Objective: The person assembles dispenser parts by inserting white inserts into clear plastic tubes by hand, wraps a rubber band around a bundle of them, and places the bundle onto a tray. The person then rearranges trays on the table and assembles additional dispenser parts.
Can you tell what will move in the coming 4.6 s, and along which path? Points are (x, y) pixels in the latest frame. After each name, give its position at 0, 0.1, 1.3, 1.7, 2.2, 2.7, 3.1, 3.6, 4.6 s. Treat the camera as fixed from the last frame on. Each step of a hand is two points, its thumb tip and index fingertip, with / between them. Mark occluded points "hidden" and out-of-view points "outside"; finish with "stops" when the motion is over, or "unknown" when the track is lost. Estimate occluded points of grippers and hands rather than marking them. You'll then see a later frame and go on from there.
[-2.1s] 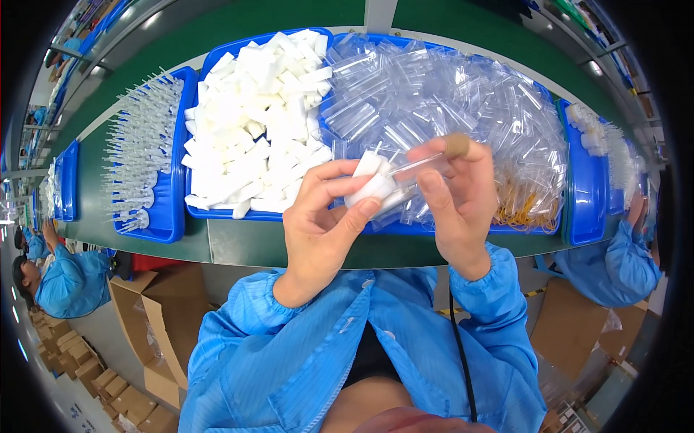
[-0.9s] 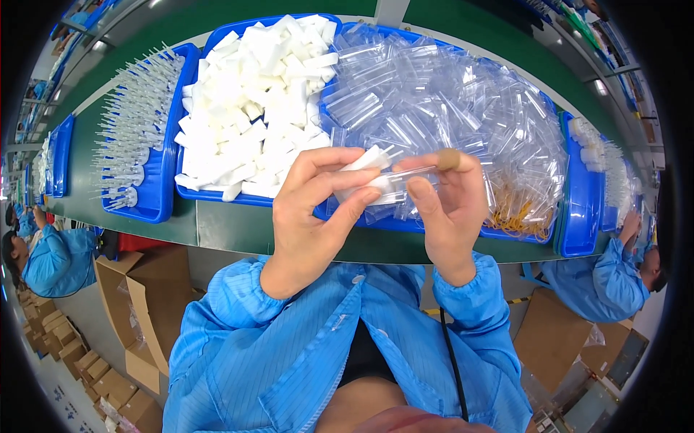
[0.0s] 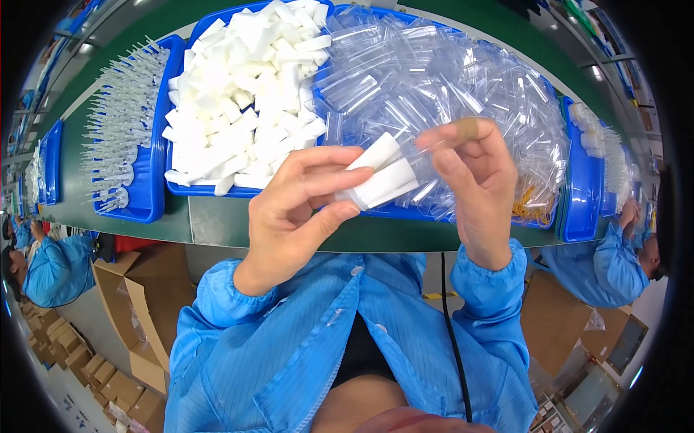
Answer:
pronged dispenser part with white inserts: (380, 173) (379, 177) (375, 201) (379, 189) (372, 194) (320, 165) (317, 157) (344, 166) (342, 168)
clear plastic tube: (399, 173) (399, 177) (395, 205) (389, 199) (376, 211) hidden hidden hidden hidden
clear plastic tube: hidden hidden hidden hidden hidden hidden (357, 101) (398, 159) (401, 163)
left hand: (352, 207)/(366, 172) (354, 210)/(368, 177) (356, 231)/(351, 190) (359, 228)/(358, 176) (357, 237)/(366, 192) (323, 204)/(319, 171) (323, 188)/(314, 153) (352, 193)/(352, 160) (353, 186)/(351, 159)
right hand: (437, 152)/(440, 124) (433, 156)/(438, 126) (408, 196)/(412, 171) (413, 202)/(423, 179) (395, 219)/(404, 207) (393, 139)/(398, 119) (371, 114)/(384, 95) (420, 157)/(427, 116) (399, 177)/(422, 145)

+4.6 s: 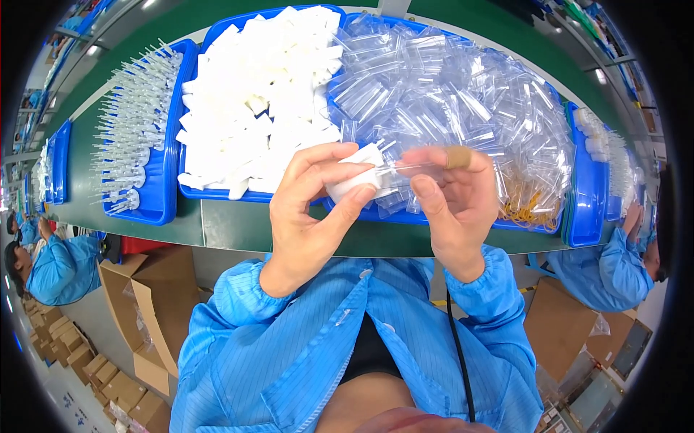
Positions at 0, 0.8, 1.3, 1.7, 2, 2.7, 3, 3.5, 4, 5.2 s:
pronged dispenser part with white inserts: (358, 174) (364, 175) (357, 170) (380, 169) (383, 184) (391, 179) (397, 173) (388, 175) (387, 176) (381, 187)
clear plastic tube: (415, 170) (407, 187) (397, 176) (403, 173) (397, 194) (413, 187) (409, 186) hidden hidden hidden
left hand: (368, 192)/(366, 166) (371, 197)/(370, 181) (366, 195)/(360, 170) (356, 196)/(355, 157) (355, 215)/(356, 189) (359, 209)/(350, 174) (365, 207)/(335, 167) (380, 209)/(369, 153) (381, 211)/(369, 158) (385, 217)/(380, 181)
right hand: (413, 184)/(435, 153) (412, 196)/(440, 172) (407, 180)/(417, 156) (432, 165)/(442, 146) (427, 181)/(437, 155) (419, 183)/(432, 160) (411, 182)/(432, 157) (415, 199)/(427, 176) (410, 194)/(420, 159) (397, 210)/(409, 192)

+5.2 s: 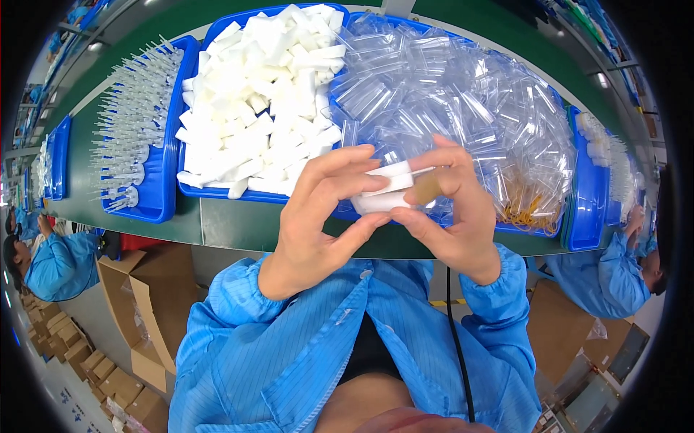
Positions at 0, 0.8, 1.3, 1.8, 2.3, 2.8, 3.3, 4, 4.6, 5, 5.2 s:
pronged dispenser part with white inserts: (383, 188) (308, 179) (335, 172) (350, 175) (356, 177) (355, 178) (355, 177) (375, 190) stops
clear plastic tube: hidden hidden (385, 156) (406, 168) (399, 176) (395, 193) (396, 183) (399, 196) (402, 206) (398, 200) (387, 207)
left hand: (386, 219)/(382, 182) (311, 186)/(298, 162) (340, 188)/(331, 161) (351, 190)/(344, 166) (355, 193)/(349, 169) (355, 189)/(354, 175) (356, 199)/(357, 175) (346, 213)/(343, 189) (359, 228)/(351, 185) (363, 226)/(365, 193) (375, 226)/(382, 187)
right hand: (397, 211)/(410, 193) (342, 125)/(339, 104) (400, 163)/(393, 128) (416, 171)/(416, 139) (401, 184)/(414, 150) (392, 201)/(408, 182) (397, 187)/(401, 164) (425, 186)/(437, 163) (409, 212)/(420, 180) (398, 210)/(402, 175) (393, 219)/(399, 195)

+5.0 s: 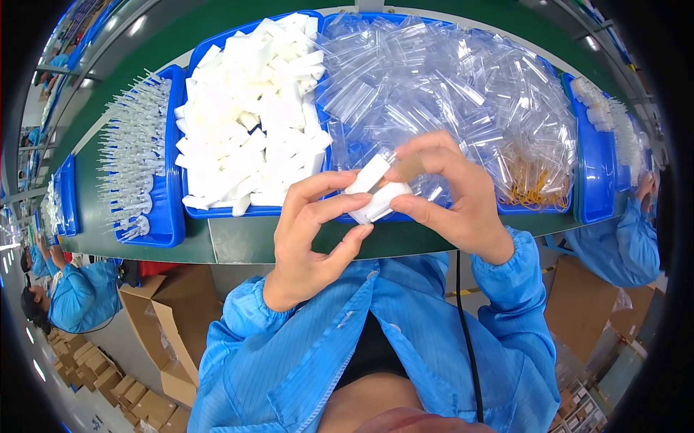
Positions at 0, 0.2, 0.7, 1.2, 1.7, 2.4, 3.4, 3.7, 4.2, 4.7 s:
pronged dispenser part with white inserts: (375, 191) (371, 192) (347, 175) (352, 172) (353, 172) (352, 171) (350, 170) (363, 175) stops
clear plastic tube: (396, 198) (385, 207) hidden hidden hidden hidden hidden hidden hidden hidden
clear plastic tube: hidden hidden hidden hidden hidden (414, 56) (411, 152) (441, 130) (403, 165) (403, 181)
left hand: (366, 228)/(362, 196) (377, 227)/(377, 188) (354, 203)/(345, 173) (356, 198)/(349, 168) (356, 199)/(349, 169) (355, 197)/(348, 168) (356, 193)/(346, 165) (364, 198)/(359, 172) (368, 200)/(361, 173) (366, 188)/(365, 171)
right hand: (397, 209)/(395, 173) (393, 218)/(394, 194) (432, 65)/(416, 49) (435, 63)/(405, 49) (436, 79)/(414, 68) (453, 86)/(438, 78) (420, 156)/(416, 133) (430, 145)/(433, 120) (405, 167)/(404, 139) (393, 185)/(407, 161)

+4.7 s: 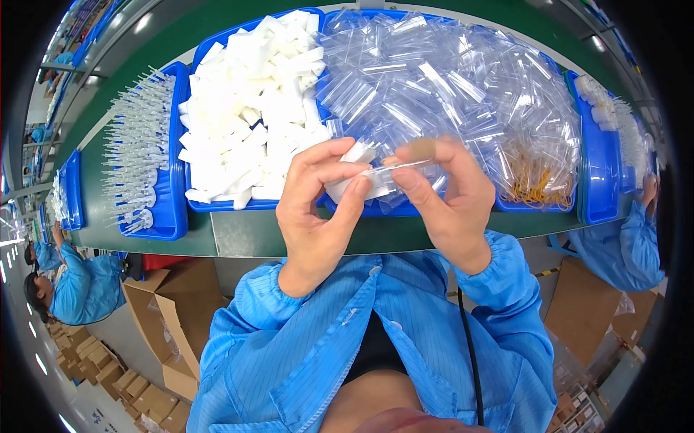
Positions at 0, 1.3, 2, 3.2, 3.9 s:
pronged dispenser part with white inserts: (360, 174) (377, 161) (376, 195) (365, 188) (379, 208)
clear plastic tube: (399, 175) (398, 164) (395, 200) (348, 156) (368, 197)
left hand: (364, 182)/(362, 165) (368, 196)/(367, 156) (364, 236)/(359, 195) (353, 178)/(385, 163) (405, 244)/(406, 200)
right hand: (390, 179)/(403, 155) (423, 147)/(423, 124) (395, 201)/(403, 164) (383, 209)/(371, 153) (408, 253)/(414, 185)

